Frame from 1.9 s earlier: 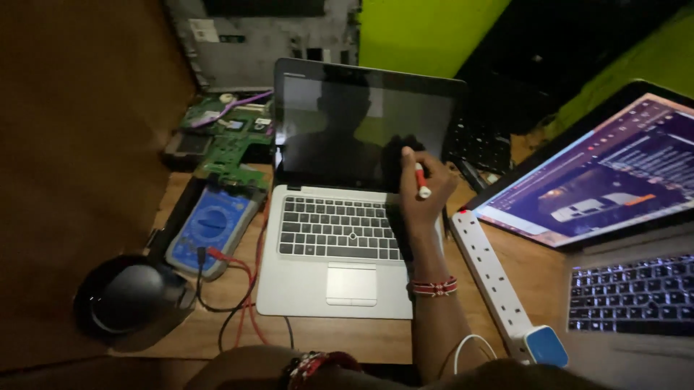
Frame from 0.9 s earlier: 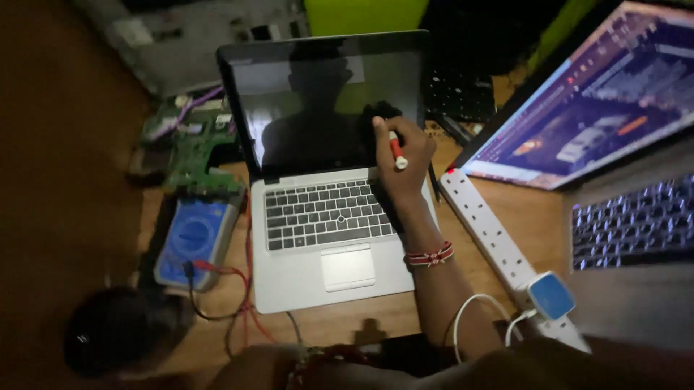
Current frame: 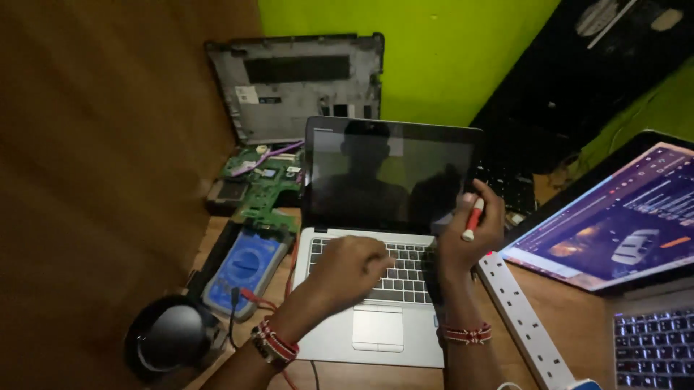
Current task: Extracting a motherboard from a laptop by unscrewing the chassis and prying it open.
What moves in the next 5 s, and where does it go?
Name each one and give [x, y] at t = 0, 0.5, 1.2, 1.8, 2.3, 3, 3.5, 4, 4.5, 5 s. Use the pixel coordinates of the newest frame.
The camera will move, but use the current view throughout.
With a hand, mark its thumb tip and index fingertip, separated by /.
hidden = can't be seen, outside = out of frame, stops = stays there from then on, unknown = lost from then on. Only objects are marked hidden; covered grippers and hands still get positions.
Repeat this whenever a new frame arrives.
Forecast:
red and white screwdriver: [474, 218] [494, 217] [367, 218] [464, 173] [376, 231] [383, 234] stops
left hand: [385, 252]/[379, 259] [368, 243]/[368, 245] [368, 228]/[363, 216] [359, 230]/[361, 215] [367, 233]/[365, 222] [370, 249]/[373, 243] [373, 248]/[374, 244] stops
right hand: [473, 191]/[475, 180] [482, 190]/[471, 188] [363, 229]/[368, 227] [451, 194]/[435, 190] [405, 232]/[390, 230] [461, 211]/[462, 201] [447, 240]/[448, 231] [447, 230]/[451, 222] [447, 282]/[440, 284] [464, 262]/[465, 253]

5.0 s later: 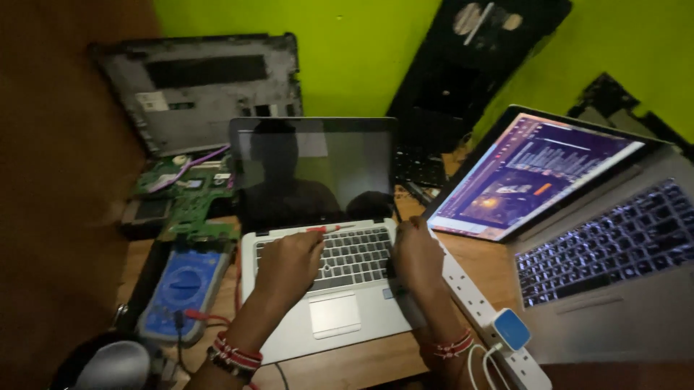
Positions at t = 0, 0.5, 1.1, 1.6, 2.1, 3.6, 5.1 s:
black tweezers: [398, 219] [398, 219] [395, 215] [406, 204] [351, 206] [428, 240] [430, 240]
left hand: [326, 246]/[327, 243] [325, 249]/[328, 246] [326, 249]/[329, 247] [327, 247]/[329, 246] [344, 250]/[341, 236] [352, 281]/[356, 266] [330, 253]/[331, 245]
right hand: [404, 243]/[403, 235] [402, 241]/[406, 235] [401, 244]/[404, 233] [398, 230]/[408, 208] [361, 250]/[358, 209] [412, 249]/[415, 254] [415, 260]/[405, 259]

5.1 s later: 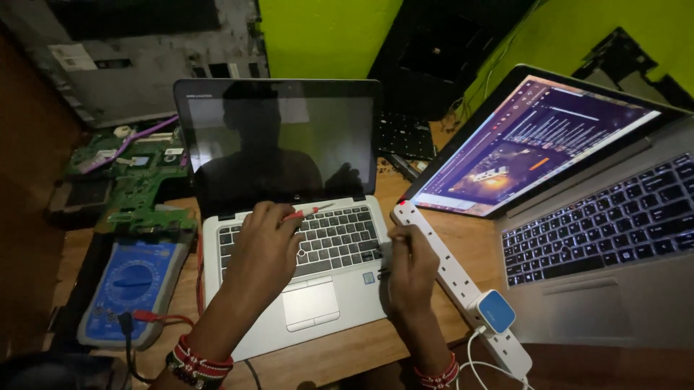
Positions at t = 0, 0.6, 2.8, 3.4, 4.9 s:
red and white screwdriver: [304, 212] [327, 234] [473, 251] stops
black tweezers: [403, 238] [365, 247] hidden [508, 331] [501, 323]
left hand: [298, 235]/[300, 226] [324, 247]/[340, 236] [318, 245]/[323, 233] stops
right hand: [391, 240]/[380, 240] [366, 250]/[354, 240] unknown

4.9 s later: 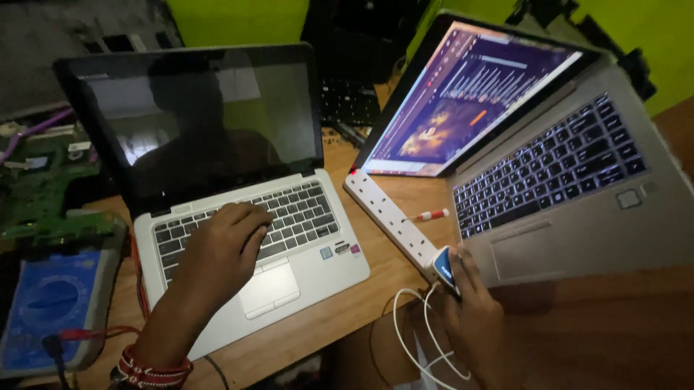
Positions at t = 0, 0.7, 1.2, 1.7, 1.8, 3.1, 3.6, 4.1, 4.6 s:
black tweezers: [454, 280] hidden hidden [355, 213] [357, 212] [352, 201] [366, 199] [367, 205] [366, 205]

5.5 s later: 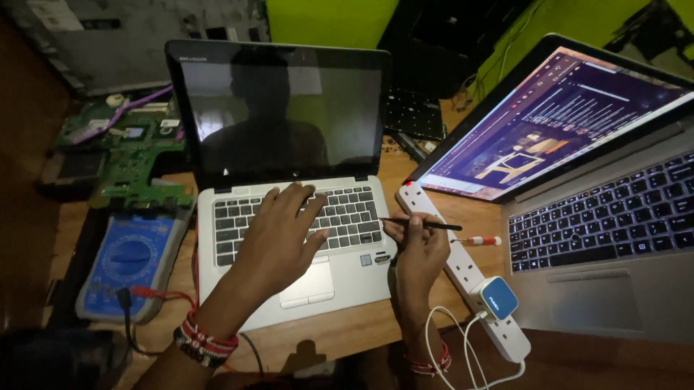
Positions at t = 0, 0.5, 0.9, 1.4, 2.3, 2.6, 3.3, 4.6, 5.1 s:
black tweezers: [422, 223] [421, 221] [421, 223] [416, 221] [406, 213] [381, 212] [378, 213] [359, 222] [360, 215]
left hand: [326, 231]/[326, 200] [373, 214]/[372, 186] [380, 199]/[375, 177] [376, 195]/[369, 185] [358, 186]/[352, 188] [348, 195]/[351, 188] [348, 169]/[337, 180] [329, 198]/[337, 183] [327, 195]/[326, 185]
right hand: [419, 217]/[414, 214] [418, 216]/[412, 212] [418, 216]/[413, 211] [414, 214]/[410, 213] [390, 217]/[391, 209] [378, 221]/[380, 199] [383, 225]/[378, 200] [348, 228]/[355, 213] [349, 221]/[358, 207]

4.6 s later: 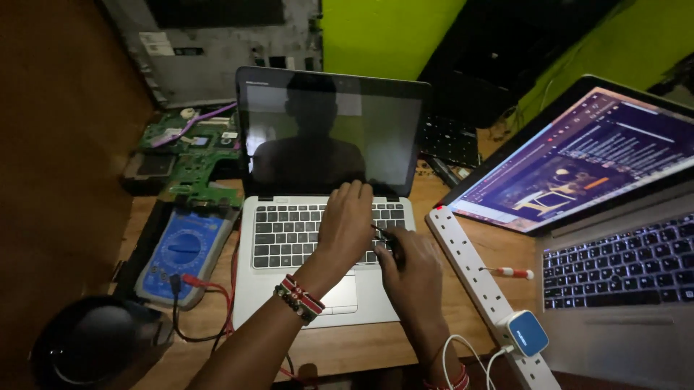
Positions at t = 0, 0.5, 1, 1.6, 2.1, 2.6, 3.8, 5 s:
black tweezers: [387, 241] [389, 234] [385, 235] [351, 206] [376, 188] [357, 201] [355, 209] [448, 263]
laptop keyboard with black keys and silver frame: [329, 234] [329, 234] [329, 234] [329, 234] [329, 234] [330, 232] [331, 229] [334, 218]
left hand: [360, 215]/[369, 202] [358, 212]/[358, 203] [343, 199]/[340, 198] [335, 203]/[329, 201] [330, 198]/[325, 203] [329, 198]/[321, 200] [325, 190]/[321, 200] [323, 188]/[326, 190]
right hand: [376, 245]/[384, 232] [378, 239]/[387, 226] [389, 241]/[387, 229] [337, 193]/[341, 189] [356, 166]/[353, 168] [339, 190]/[337, 195] [330, 197]/[334, 204] [435, 240]/[421, 214]

